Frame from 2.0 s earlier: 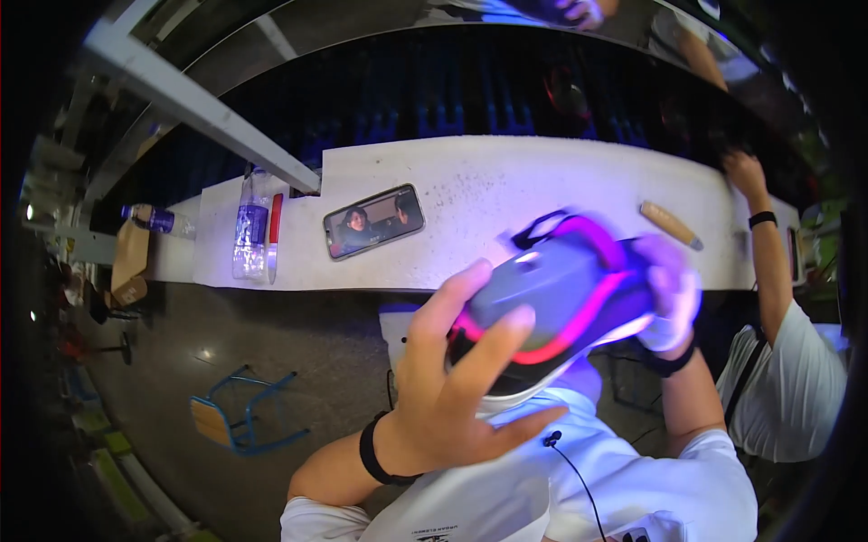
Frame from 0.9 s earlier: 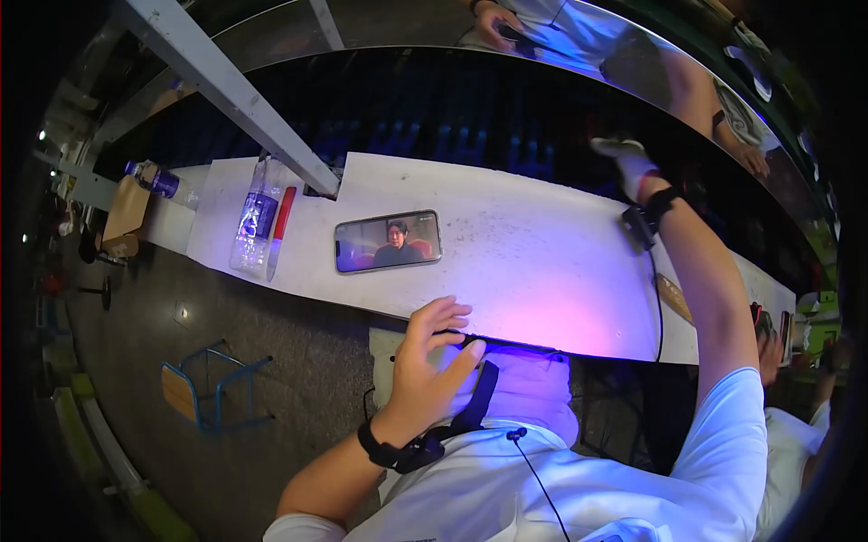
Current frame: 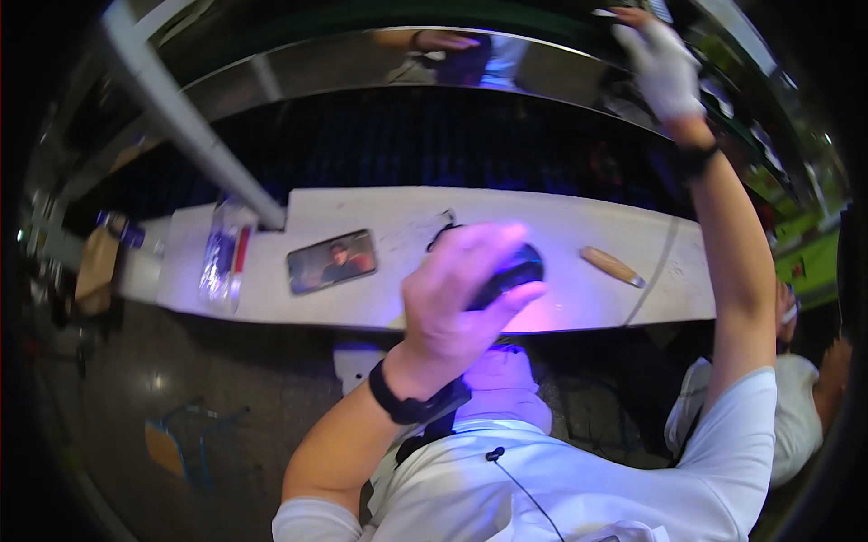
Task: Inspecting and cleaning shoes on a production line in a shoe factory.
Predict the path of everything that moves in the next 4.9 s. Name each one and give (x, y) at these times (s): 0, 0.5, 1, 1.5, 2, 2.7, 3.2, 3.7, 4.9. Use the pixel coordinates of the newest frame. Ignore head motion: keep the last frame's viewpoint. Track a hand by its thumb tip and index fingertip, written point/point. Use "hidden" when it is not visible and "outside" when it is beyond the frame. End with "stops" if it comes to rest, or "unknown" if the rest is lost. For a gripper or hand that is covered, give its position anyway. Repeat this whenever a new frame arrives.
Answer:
black shoe upper with pink trim on a last: (499, 268) (482, 270) (522, 295) (515, 321) (481, 324) (425, 328) (390, 333) (390, 327) (562, 275)
white and black shoe sole: (617, 19) (601, 266) (531, 350) (513, 399) (496, 403) (439, 388) (403, 372) (409, 367) (563, 357)
left hand: (533, 290)/(512, 243) (520, 300)/(501, 276) (489, 361)/(480, 348) (505, 425)/(453, 400) (477, 421)/(460, 349) (443, 440)/(407, 348) (367, 396)/(353, 321) (392, 380)/(345, 309) (553, 363)/(537, 344)
right hand: (630, 35)/(624, 19) (656, 266)/(637, 239) (541, 369)/(557, 338) (511, 415)/(544, 378) (489, 393)/(507, 377) (454, 368)/(466, 348) (429, 359)/(447, 332) (424, 349)/(426, 342) (579, 387)/(595, 307)

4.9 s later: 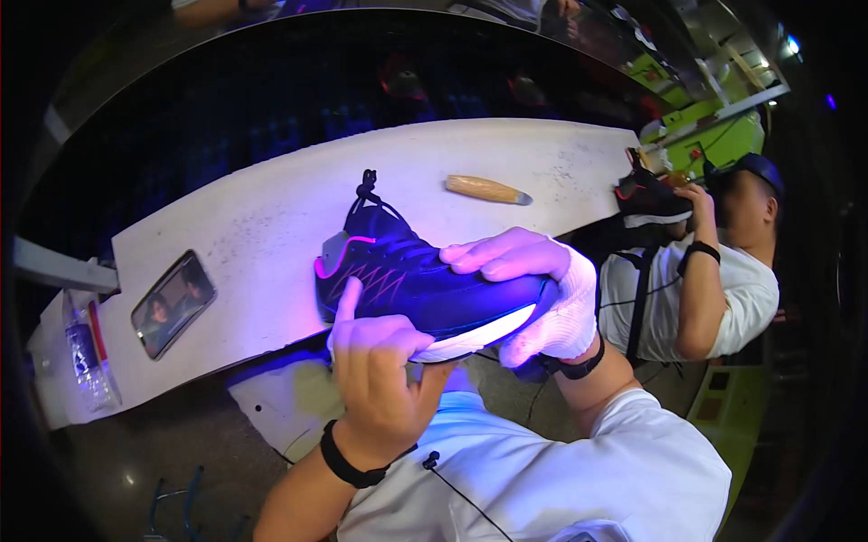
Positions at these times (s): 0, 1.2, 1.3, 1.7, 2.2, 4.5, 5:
black shoe upper with pink trim on a last: (414, 278) (410, 253) (395, 246) (361, 258) (298, 254) hidden hidden
white and black shoe sole: (461, 340) (429, 293) (404, 286) (452, 225) (352, 193) hidden hidden
black shoe upper with pink trim on a last: hidden hidden (379, 78) (379, 78) (379, 78) hidden (340, 70)
left hand: (451, 342)/(422, 333) (385, 321)/(371, 270) (348, 328)/(328, 246) (397, 312)/(337, 172) (345, 286)/(276, 220) (313, 395)/(262, 355) (292, 370)/(251, 340)
right hand: (496, 374)/(484, 268) (474, 285)/(475, 250) (470, 247)/(469, 219) (485, 247)/(380, 124) (357, 100)/(287, 125) outside (334, 89)/(341, 82)

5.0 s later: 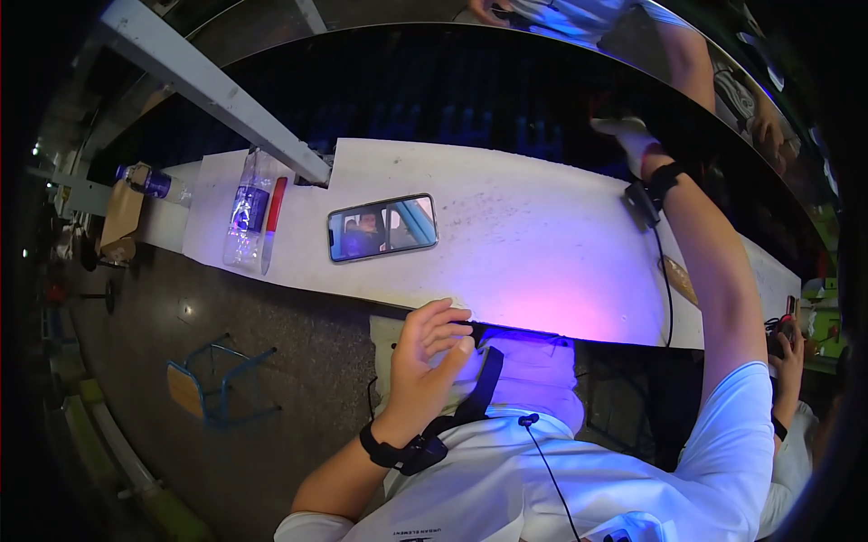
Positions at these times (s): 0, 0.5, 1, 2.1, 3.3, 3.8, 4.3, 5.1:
black shoe upper with pink trim on a last: (613, 108) (599, 282) (594, 376) (629, 378) (598, 382) (602, 391) (594, 391) (503, 365)
white and black shoe sole: hidden hidden hidden (666, 393) (600, 427) (578, 445) (576, 456) (481, 430)
left hand: (470, 345)/(448, 301) (498, 168)/(577, 155) (627, 349)/(618, 295) (606, 360)/(588, 356) (575, 467)/(563, 415) (569, 477)/(525, 438) (570, 483)/(528, 448) (487, 502)/(469, 389)
right hand: (594, 117)/(599, 112) (669, 280)/(631, 249) (721, 37)/(721, 17) (709, 434)/(710, 392) (611, 456)/(640, 411) (574, 463)/(618, 426) (560, 475)/(607, 447) (502, 401)/(514, 386)

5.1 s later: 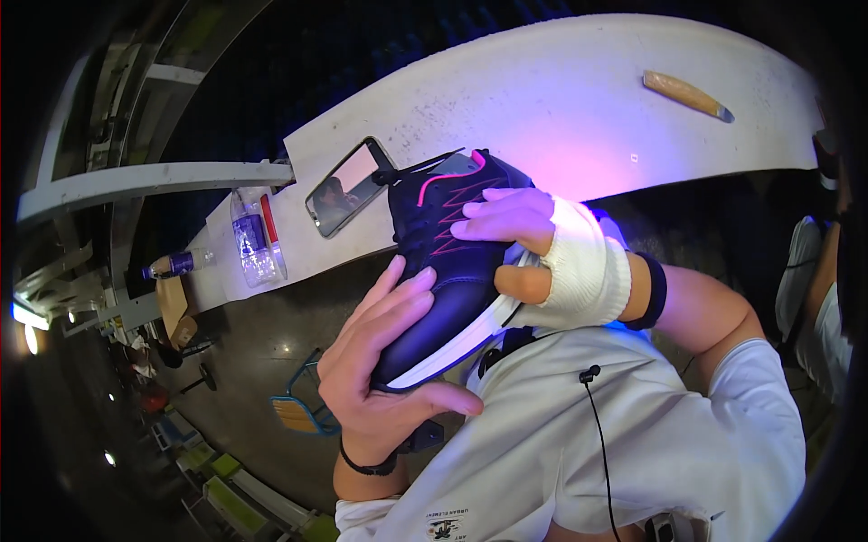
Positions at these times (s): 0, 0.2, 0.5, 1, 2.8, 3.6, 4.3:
black shoe upper with pink trim on a last: (448, 257) (446, 261) (446, 257) (431, 259) (617, 183) (580, 144) (501, 134)
white and black shoe sole: (468, 339) (469, 334) (465, 332) (458, 312) (651, 262) (597, 187) (581, 95)
left hand: (493, 424)/(425, 297) (487, 409)/(415, 299) (472, 373)/(410, 314) (423, 367)/(389, 304) (642, 269)/(606, 240) (538, 217)/(531, 155) (561, 217)/(462, 72)
right hand: (501, 300)/(498, 278) (494, 312)/(494, 280) (489, 322)/(489, 282) (492, 281)/(512, 236) (679, 322)/(693, 205) (680, 154)/(671, 135) (560, 53)/(496, 35)

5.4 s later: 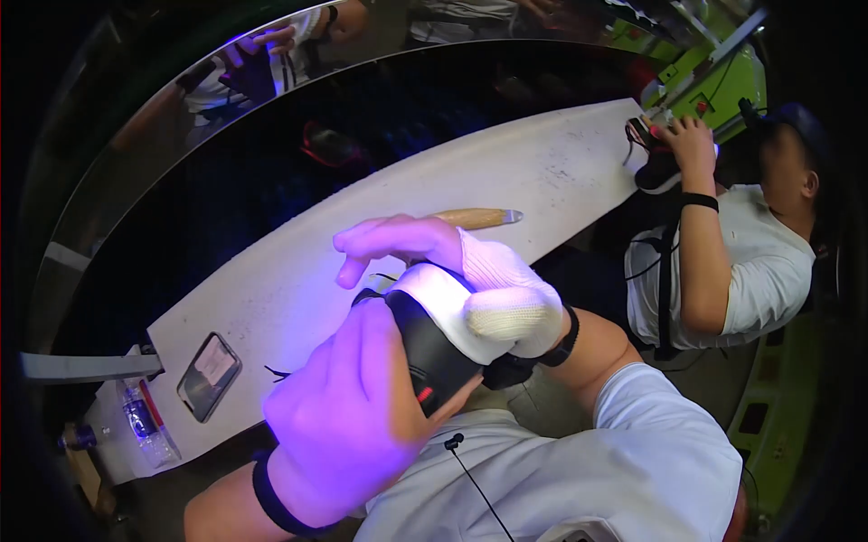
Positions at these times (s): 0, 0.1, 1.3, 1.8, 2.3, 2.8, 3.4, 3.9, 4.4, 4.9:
black shoe upper with pink trim on a last: (414, 352) (432, 358) hidden hidden hidden hidden hidden hidden hidden hidden
white and black shoe sole: (445, 305) (466, 319) outside hidden hidden hidden hidden hidden hidden hidden
black shoe upper with pink trim on a last: (334, 145) (334, 145) (334, 145) (334, 145) (326, 128) (311, 350) (298, 366) (309, 358) (310, 368) (330, 363)
white and black shoe sole: hidden hidden hidden hidden hidden hidden outside (471, 261) (465, 271) (383, 436)
left hand: (447, 379)/(375, 297) (455, 382)/(398, 314) (401, 499)/(314, 479) (338, 454)/(285, 419) (320, 444)/(284, 418) (167, 358)/(213, 297) (359, 396)/(298, 380) (346, 399)/(318, 368) (337, 400)/(285, 400) (359, 416)/(313, 431)
right hand: (463, 301)/(350, 275) (487, 328)/(372, 298) unknown

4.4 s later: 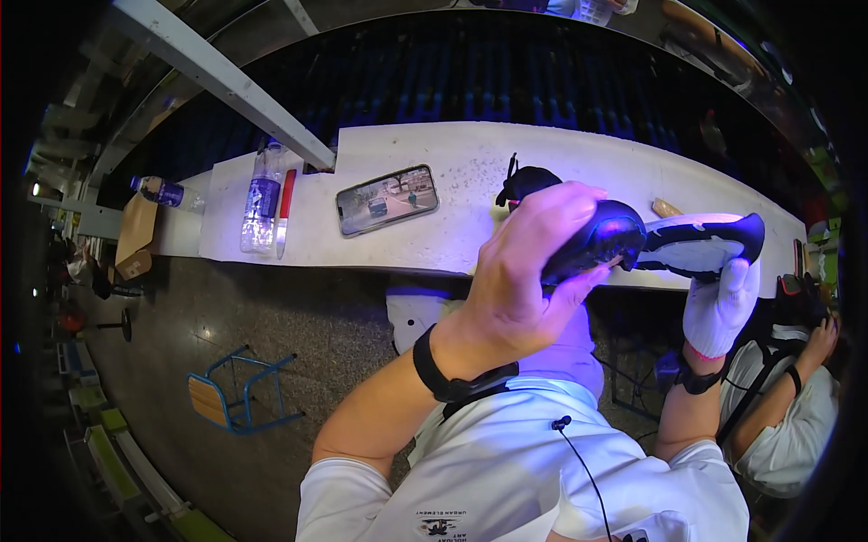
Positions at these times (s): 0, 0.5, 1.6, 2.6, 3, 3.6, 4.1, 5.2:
black shoe upper with pink trim on a last: (580, 230) (587, 242) (549, 297) (455, 302) (435, 301) (447, 293) (603, 259) (606, 260)
white and black shoe sole: (694, 248) (618, 320) (581, 384) (499, 362) (472, 341) (472, 328) (612, 310) (633, 294)
left hand: (602, 266)/(596, 228) (594, 296)/(570, 278) (573, 409)/(537, 371) (522, 407)/(486, 317) (434, 380)/(416, 321) (457, 336)/(411, 266) (555, 336)/(569, 290) (592, 300)/(603, 270)
right hand: (747, 270)/(736, 222) (655, 348)/(668, 297) (576, 403)/(617, 368) (526, 333)/(525, 305) (510, 292)/(509, 266) (483, 315)/(494, 309) (650, 391)/(678, 269) (659, 317)/(669, 294)

